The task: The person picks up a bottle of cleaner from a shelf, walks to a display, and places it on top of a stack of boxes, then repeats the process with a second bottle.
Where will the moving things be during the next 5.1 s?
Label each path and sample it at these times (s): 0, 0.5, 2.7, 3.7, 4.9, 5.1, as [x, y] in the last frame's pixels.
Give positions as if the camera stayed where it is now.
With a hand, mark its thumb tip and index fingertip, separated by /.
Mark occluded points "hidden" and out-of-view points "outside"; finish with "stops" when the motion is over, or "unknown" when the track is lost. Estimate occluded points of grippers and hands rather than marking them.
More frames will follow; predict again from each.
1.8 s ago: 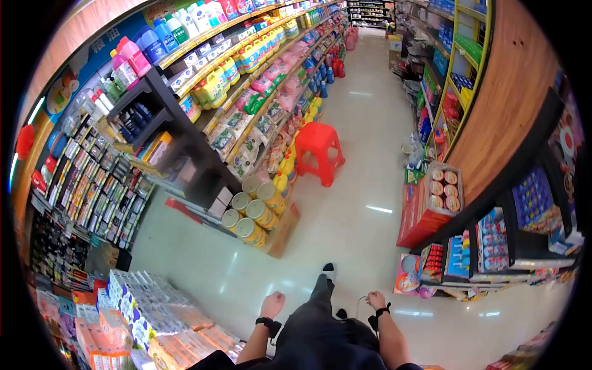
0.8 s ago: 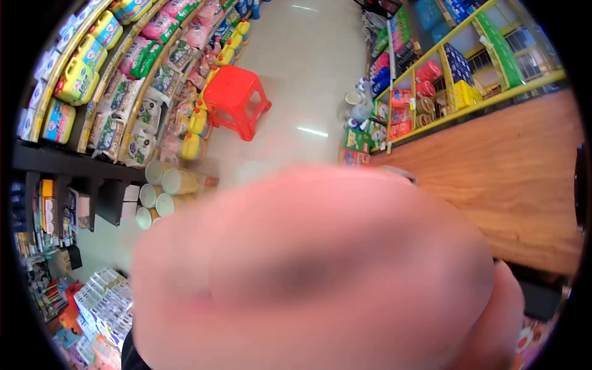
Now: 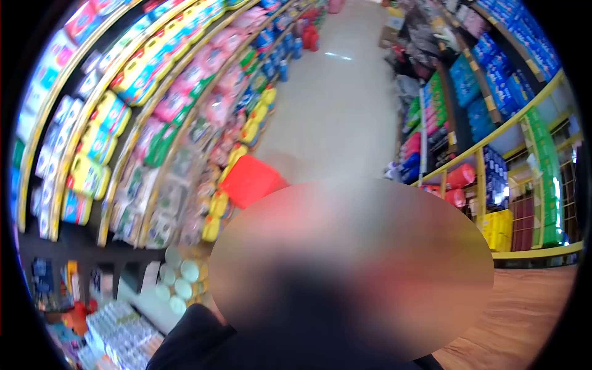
left hand: [322, 217]/[314, 211] [279, 197]/[275, 204] [317, 61]/[317, 67] [286, 7]/[284, 10] outside outside
right hand: [356, 271]/[355, 272] [370, 235]/[368, 240] [364, 58]/[363, 60] [339, 32]/[339, 33] outside outside

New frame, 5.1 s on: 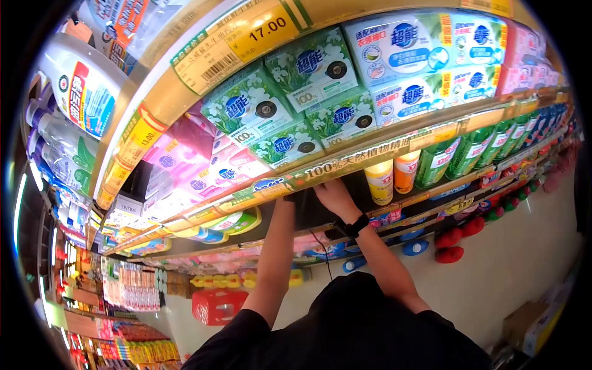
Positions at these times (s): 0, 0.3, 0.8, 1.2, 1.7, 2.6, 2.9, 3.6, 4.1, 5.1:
yellow cleaner bottle with red cap and blue label: hidden hidden [294, 205] [258, 235] [213, 300] outside outside [162, 353] outside [135, 365]
left hand: [306, 157]/[300, 151] [311, 181]/[304, 172] [307, 209]/[289, 197] [267, 241]/[252, 228] [221, 301]/[222, 287] outside/[225, 364] outside/[218, 368] [179, 358]/[184, 353] [170, 369]/[173, 367] [144, 366]/[144, 366]
right hand: [311, 181]/[315, 165] [314, 184]/[316, 170] [313, 207]/[309, 184] [291, 237]/[279, 211] [249, 305]/[242, 283] outside/[223, 367] outside [182, 357]/[177, 351] outside/[168, 368] [140, 355]/[145, 366]

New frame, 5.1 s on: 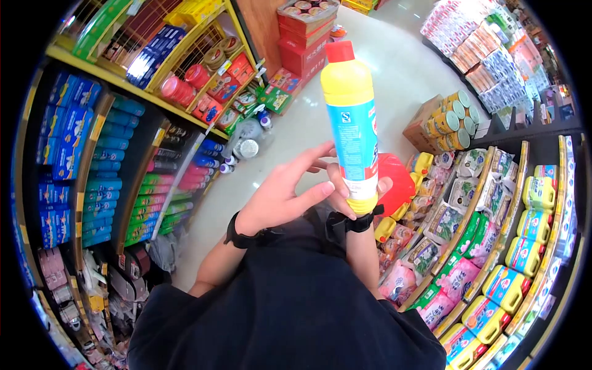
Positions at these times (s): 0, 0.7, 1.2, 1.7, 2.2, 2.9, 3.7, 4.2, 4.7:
yellow cleaner bottle with red cap and blue label: [352, 131] [373, 33] [343, 7] outside outside outside outside outside outside
left hand: [330, 189]/[333, 143] [380, 45]/[372, 39] [349, 12]/[345, 10] outside outside outside outside outside outside
right hand: [388, 185]/[335, 156] [361, 55]/[376, 45] [350, 19]/[355, 14] outside [426, 2]/outside outside outside outside outside

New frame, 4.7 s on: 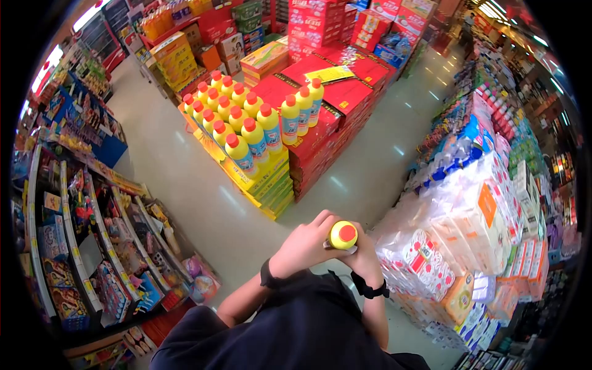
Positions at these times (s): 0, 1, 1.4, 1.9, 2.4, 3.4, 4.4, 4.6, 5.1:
yellow cleaner bottle with red cap and blue label: [341, 236] [374, 84] [346, 62] [301, 68] [301, 78] [299, 83] [300, 86] hidden hidden
left hand: [346, 252]/[343, 226] [370, 112]/[358, 99] [346, 107]/[337, 106] [321, 112]/[316, 116] [316, 126]/[311, 129] [318, 127]/[314, 135] [326, 219]/[316, 224] [307, 280]/[298, 284] [298, 357]/[298, 356]
right hand: [331, 252]/[342, 225] [365, 119]/[359, 103] [345, 85]/[341, 74] [310, 87]/[301, 79] [306, 96]/[296, 93] [305, 104]/[293, 99] [308, 193]/[305, 198] [290, 243]/[289, 247] [261, 307]/[260, 309]

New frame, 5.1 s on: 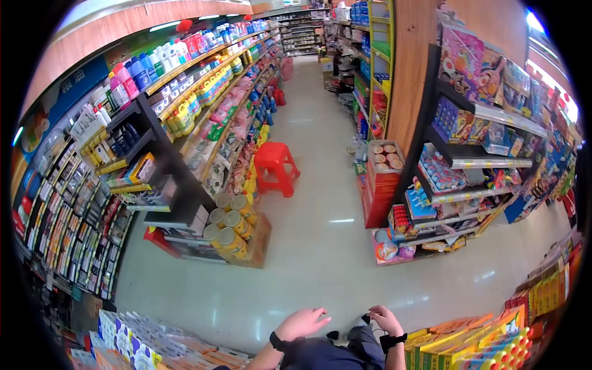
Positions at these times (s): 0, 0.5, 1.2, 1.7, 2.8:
left hand: [329, 319]/[323, 313] [311, 283]/[304, 286] [293, 265]/[291, 272] [296, 180]/[296, 186] [297, 152]/[298, 157]
right hand: [374, 314]/[371, 310] [394, 302]/[390, 304] [376, 226]/[375, 229] [371, 215]/[369, 218] [349, 135]/[348, 137]

